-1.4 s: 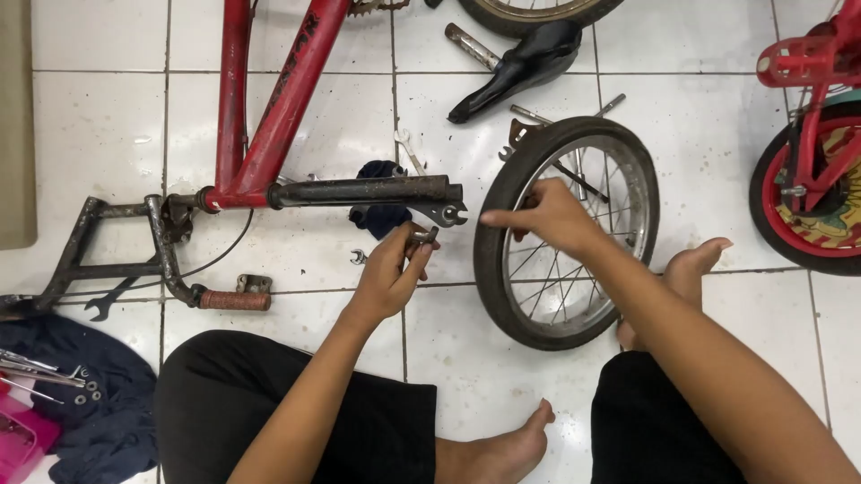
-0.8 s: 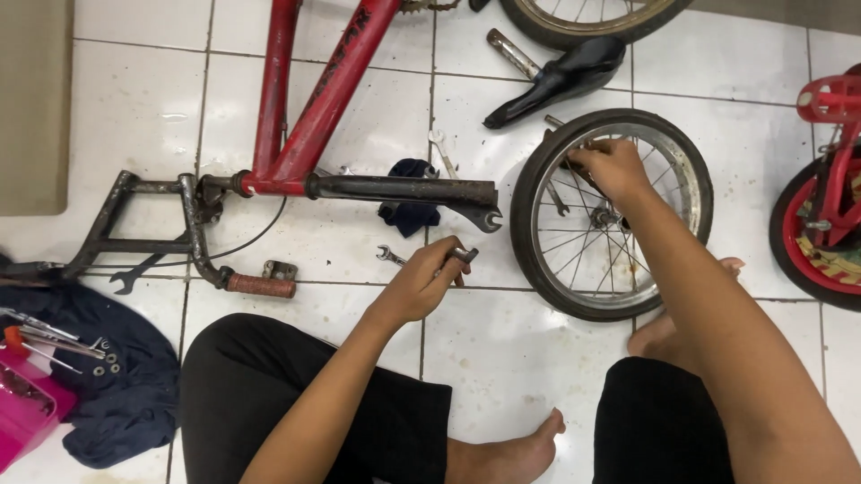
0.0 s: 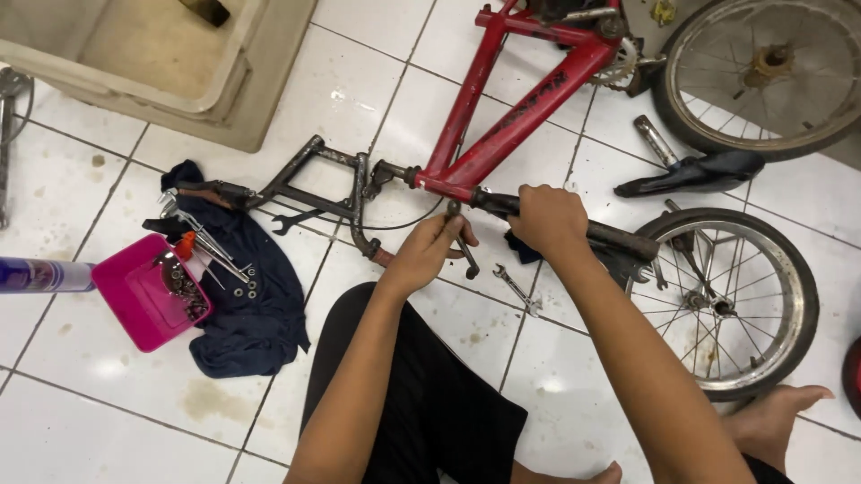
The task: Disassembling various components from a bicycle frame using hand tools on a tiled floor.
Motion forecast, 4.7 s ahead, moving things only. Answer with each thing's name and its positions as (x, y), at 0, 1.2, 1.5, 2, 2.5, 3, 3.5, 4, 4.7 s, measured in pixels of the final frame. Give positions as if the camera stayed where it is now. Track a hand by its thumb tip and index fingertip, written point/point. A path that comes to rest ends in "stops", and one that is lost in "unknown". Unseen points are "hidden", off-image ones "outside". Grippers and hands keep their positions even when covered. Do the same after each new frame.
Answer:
red bicycle frame: (518, 101) (512, 109) (515, 100) (523, 108) (544, 112) (538, 107) (544, 120) (554, 128) (577, 160)
dark offset ring wrench: (461, 242) (429, 238) (424, 238) (449, 244) (453, 246) (463, 158) (469, 176) (462, 180) (471, 175)
left hand: (460, 215)/(473, 239) (416, 205)/(430, 209) (420, 194)/(426, 205) (471, 210)/(428, 205) (476, 219)/(436, 214) (523, 181)/(493, 140) (512, 180)/(505, 158) (501, 184)/(496, 163) (493, 207)/(507, 175)
right hand: (520, 221)/(530, 204) (481, 233)/(512, 231) (481, 236)/(509, 235) (479, 249)/(498, 244) (653, 53)/(683, 38) (612, 60)/(656, 26) (645, 35)/(654, 49) (660, 61)/(669, 72) (714, 146)/(718, 167)

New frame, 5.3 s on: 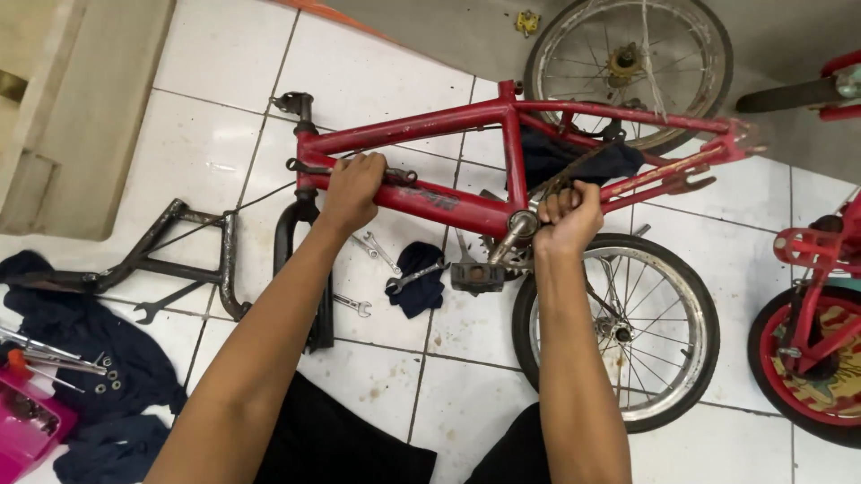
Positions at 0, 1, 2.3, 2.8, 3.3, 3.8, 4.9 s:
red bicycle frame: (464, 175) (460, 178) (458, 208) (460, 195) (460, 195) (460, 195) (483, 177)
dark offset ring wrench: (352, 171) (403, 224) (393, 310) (437, 328) (456, 340) (457, 327) (445, 303)
left hand: (364, 199)/(380, 174) (433, 241)/(417, 229) (423, 331)/(411, 311) (480, 276)/(464, 272) (484, 292)/(481, 303) (479, 307)/(470, 301) (457, 329)/(448, 303)
right hand: (581, 180)/(583, 206) (562, 223)/(563, 222) (465, 285)/(455, 287) (474, 319)/(455, 312) (487, 338)/(462, 339) (503, 283)/(500, 283) (532, 142)/(547, 158)

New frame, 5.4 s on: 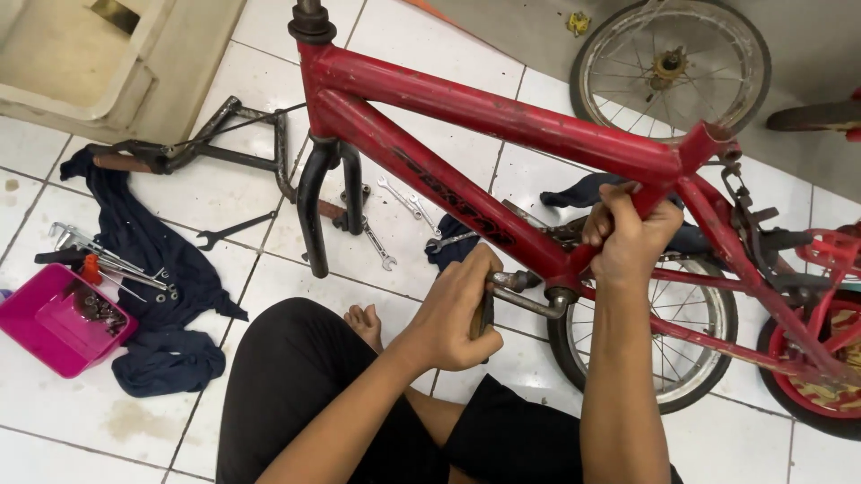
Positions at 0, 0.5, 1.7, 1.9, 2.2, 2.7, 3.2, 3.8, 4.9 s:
red bicycle frame: (552, 188) (531, 192) (491, 166) (481, 163) (479, 157) (459, 178) (478, 150) (454, 168) (458, 159)
dark offset ring wrench: (484, 289) (299, 213) (359, 194) (380, 216) (391, 207) (439, 174) (457, 139) (433, 153) (436, 147)
left hand: (489, 332)/(501, 283) (300, 158)/(274, 173) (412, 208)/(363, 191) (407, 205)/(376, 192) (415, 188)/(394, 181) (484, 175)/(455, 167) (508, 148)/(474, 133) (480, 157)/(449, 144) (487, 197)/(449, 123)
right hand: (606, 185)/(615, 209) (601, 216)/(604, 232) (514, 184)/(499, 198) (488, 186)/(475, 191) (469, 184)/(492, 191) (530, 242)/(551, 222) (531, 233)/(505, 266) (507, 248)/(484, 274) (496, 241)/(469, 273)

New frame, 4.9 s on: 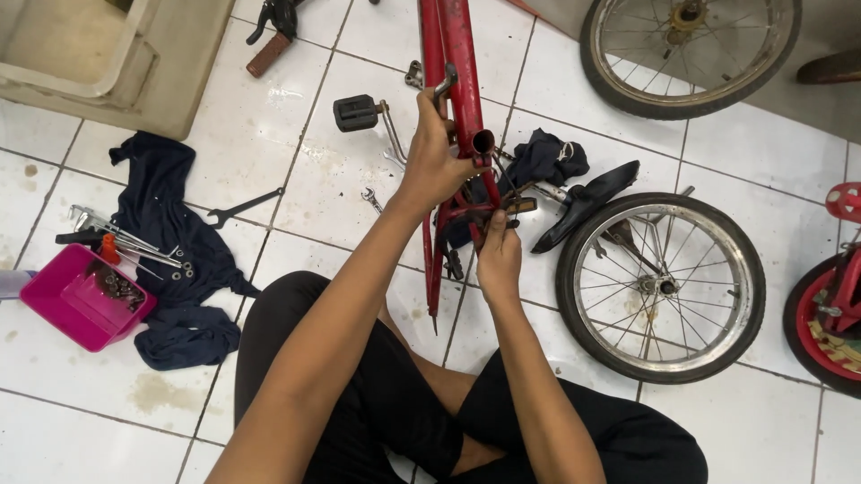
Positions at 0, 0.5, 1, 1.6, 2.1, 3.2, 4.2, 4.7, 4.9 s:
red bicycle frame: (461, 128) (455, 132) (451, 150) (442, 138) (458, 114) (458, 94) (474, 92) stops
dark offset ring wrench: (436, 114) (435, 125) (439, 157) (425, 148) (410, 175) (266, 149) (306, 83) (307, 100) (307, 112)
black handlebar with brown grips: (280, 16) (280, 16) (280, 16) (280, 16) (280, 16) (297, 16) outside outside outside
left hand: (491, 165)/(448, 87) (493, 153)/(450, 121) (484, 182)/(449, 158) (482, 175)/(442, 148) (471, 207)/(431, 165) (309, 129)/(303, 132) (338, 63)/(332, 71) (343, 73)/(342, 75) (339, 93)/(340, 96)
right hand: (502, 213)/(476, 247) (504, 221)/(478, 253) (503, 244)/(478, 262) (556, 185)/(567, 177) (452, 75)/(463, 55) (450, 60)/(455, 66) (471, 91)/(474, 77) (467, 81)/(471, 69) (462, 83)/(468, 71)

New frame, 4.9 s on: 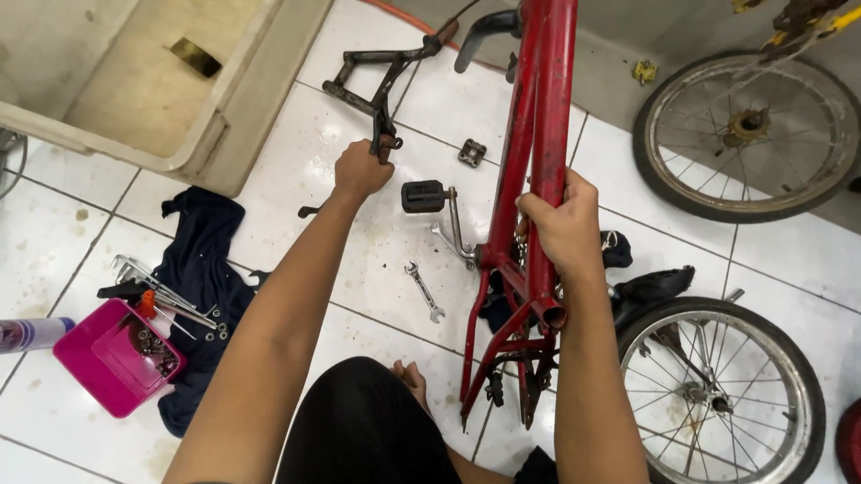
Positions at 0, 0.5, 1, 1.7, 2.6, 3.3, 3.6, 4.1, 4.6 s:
red bicycle frame: (531, 208) (532, 224) (519, 210) (513, 184) (528, 272) (517, 227) stops
dark offset ring wrench: (347, 181) (352, 202) (351, 207) (405, 251) (506, 346) (576, 343) (572, 334) (579, 346) hidden
black handlebar with brown grips: (377, 78) (382, 80) (369, 86) (382, 105) stops
left hand: (381, 165)/(381, 167) (385, 196)/(370, 179) (372, 201)/(366, 195) (467, 215)/(455, 222) (519, 286)/(525, 330) (509, 337)/(507, 307) (505, 333)/(506, 310) (488, 326)/(506, 307) (480, 327)/(488, 308)
right hand: (523, 199)/(529, 187) (515, 206)/(517, 190) (511, 193)/(514, 183) (492, 147)/(502, 136) (513, 393)/(542, 340) (574, 372)/(563, 368) (575, 359)/(564, 352) (565, 357)/(564, 351) (572, 365)/(568, 353)

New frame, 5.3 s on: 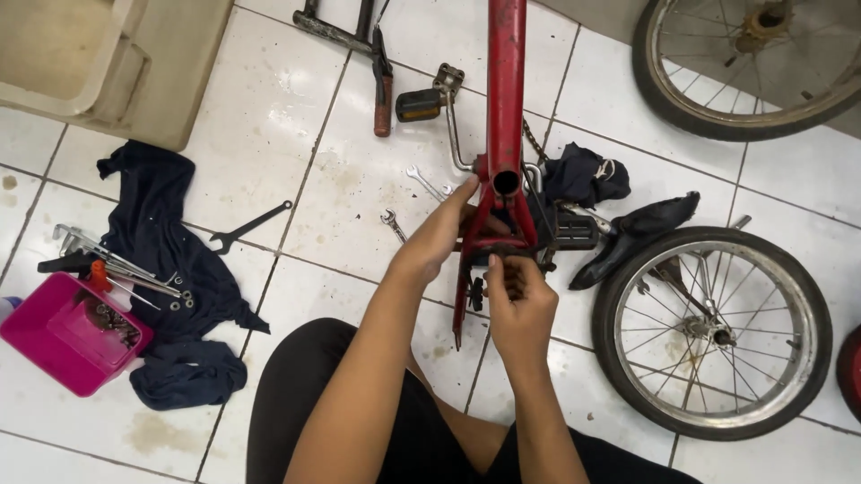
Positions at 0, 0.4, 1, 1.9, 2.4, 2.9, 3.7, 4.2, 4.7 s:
red bicycle frame: (504, 148) (504, 150) (500, 148) (510, 144) (508, 154) (506, 155) (514, 156) (511, 164) (514, 154)
small silver open-end spanner: (396, 227) (396, 227) (396, 227) (396, 227) (396, 227) (396, 227) (417, 262) (400, 271) (403, 270)
left hand: (476, 175)/(497, 211) (495, 222)/(495, 226) (494, 231)/(494, 226) (492, 207)/(493, 199) (427, 262)/(441, 243) (364, 236)/(369, 217) (411, 240)/(401, 230) (402, 241)/(370, 225) (394, 243)/(370, 218)
right hand: (495, 258)/(495, 264) (497, 259)/(496, 268) (494, 256)/(494, 265) (503, 258)/(509, 261) (499, 247)/(501, 248) (517, 256)/(515, 256) (494, 268)/(507, 270) (487, 276)/(491, 274) (500, 263)/(501, 260)

